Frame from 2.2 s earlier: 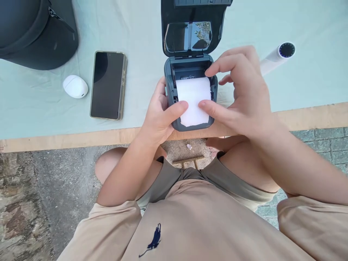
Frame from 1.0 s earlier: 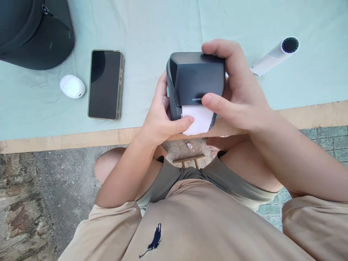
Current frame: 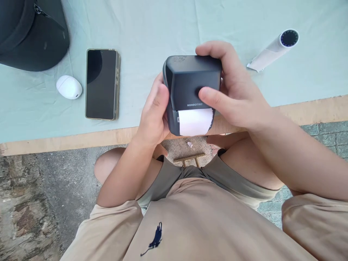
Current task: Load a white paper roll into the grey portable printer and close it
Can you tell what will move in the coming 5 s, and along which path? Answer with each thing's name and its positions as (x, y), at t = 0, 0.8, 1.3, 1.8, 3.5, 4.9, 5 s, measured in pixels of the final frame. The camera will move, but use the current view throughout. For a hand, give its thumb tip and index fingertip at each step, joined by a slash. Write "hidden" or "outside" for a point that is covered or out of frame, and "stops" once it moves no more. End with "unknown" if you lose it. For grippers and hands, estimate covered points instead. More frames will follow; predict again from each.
thick white paper roll with small core: (195, 120) (193, 86) (194, 89) hidden (236, 80) stops
thin white paper roll with wide black core: (276, 49) (276, 49) (276, 49) hidden (222, 63) (192, 91) (191, 92)
left hand: (166, 81)/(183, 65) (179, 85)/(183, 68) (180, 86)/(187, 72) (169, 80)/(182, 66) (174, 81)/(186, 69) (192, 109)/(181, 70) (193, 109)/(181, 68)

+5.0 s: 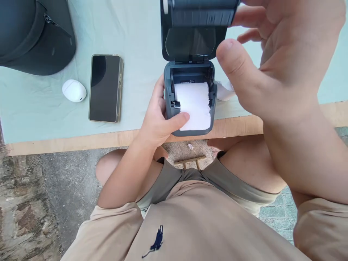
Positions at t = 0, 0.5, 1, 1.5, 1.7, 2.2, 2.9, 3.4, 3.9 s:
thin white paper roll with wide black core: (192, 96) (193, 115) (192, 126) (196, 125) (196, 124) (193, 120) (195, 92) (220, 79) (300, 45)
left hand: (193, 114)/(182, 74) (191, 116)/(181, 81) (178, 98)/(185, 84) (169, 89)/(187, 82) (159, 81)/(187, 83) (160, 81)/(191, 79) (169, 84)/(191, 76) (170, 85)/(189, 77) (172, 84)/(192, 76)
right hand: (231, 48)/outside (209, 102)/(205, 94) (204, 107)/(200, 81) (209, 104)/(203, 82) (212, 101)/(203, 81) (218, 101)/(215, 69) (216, 85)/(209, 84) (219, 96)/(218, 63) (279, 43)/(265, 45)

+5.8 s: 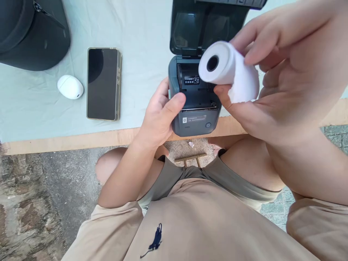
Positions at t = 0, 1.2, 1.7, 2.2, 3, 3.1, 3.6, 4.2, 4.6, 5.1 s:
thick white paper roll with small core: hidden (188, 94) (195, 96) (199, 98) (200, 117) (200, 117) (199, 122) (201, 122) (198, 125) (198, 121)
left hand: (182, 87)/(188, 77) (189, 99)/(184, 81) (196, 108)/(185, 78) (197, 120)/(185, 71) (197, 125)/(187, 72) (196, 124)/(186, 71) (183, 91)/(189, 73) (162, 78)/(193, 60) (164, 77)/(185, 72) (169, 76)/(193, 75)

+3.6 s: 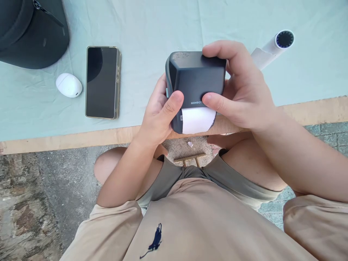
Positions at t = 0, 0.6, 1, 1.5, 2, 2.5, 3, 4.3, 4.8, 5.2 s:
thick white paper roll with small core: (198, 118) (199, 118) (197, 122) (196, 118) (195, 84) (198, 88) (329, 16) (236, 73) stops
thin white paper roll with wide black core: (275, 48) (275, 48) (275, 48) (275, 48) (275, 48) (275, 48) (275, 48) (275, 48) (309, 19) hidden
left hand: (182, 87)/(188, 70) (162, 75)/(192, 57) (164, 74)/(184, 69) (168, 72)/(192, 73) (179, 79)/(186, 64) (181, 84)/(189, 70) (172, 76)/(186, 71) (173, 76)/(184, 65) (176, 76)/(186, 64) (178, 77)/(186, 65)
right hand: (205, 99)/(202, 56) (220, 84)/(204, 56) (210, 113)/(201, 54) (208, 114)/(199, 66) (263, 22)/(256, 42) (202, 91)/(197, 76) unknown

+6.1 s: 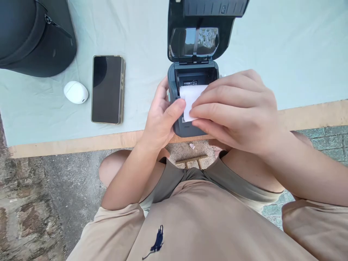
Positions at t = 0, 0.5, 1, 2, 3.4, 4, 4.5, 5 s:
thin white paper roll with wide black core: (194, 98) (197, 97) (195, 94) (200, 124) (197, 123) (199, 96) (212, 82) (313, 29)
left hand: (186, 96)/(185, 77) (194, 106)/(183, 73) (200, 114)/(182, 71) (188, 108)/(182, 79) (166, 80)/(194, 79) (174, 85)/(192, 83) (179, 89)/(190, 82) (170, 83)/(188, 84)
right hand: (200, 118)/(200, 115) (208, 111)/(204, 106) (206, 110)/(199, 108) (207, 109)/(211, 79) (208, 108)/(221, 70) (207, 94)/(205, 86) (216, 96)/(209, 76) (315, 36)/(299, 15)

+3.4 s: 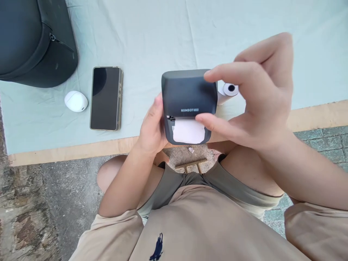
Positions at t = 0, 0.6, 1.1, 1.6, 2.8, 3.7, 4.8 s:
thick white paper roll with small core: (227, 91) (227, 91) (227, 91) (227, 91) (219, 92) (235, 75) (184, 95)
thin white paper roll with wide black core: (189, 129) (190, 103) (199, 93) (286, 45) (269, 56) stops
left hand: (159, 90)/(185, 88) (166, 95)/(184, 92) (172, 98)/(182, 91) (163, 92)/(181, 93) (159, 92)/(181, 98) (163, 93)/(182, 95) (171, 96)/(182, 88)
right hand: (198, 116)/(207, 82) (199, 101)/(196, 94) (205, 104)/(198, 86) (289, 50)/(275, 32) (228, 84)/(218, 80) (239, 73)/(233, 60) (205, 91)/(196, 92)

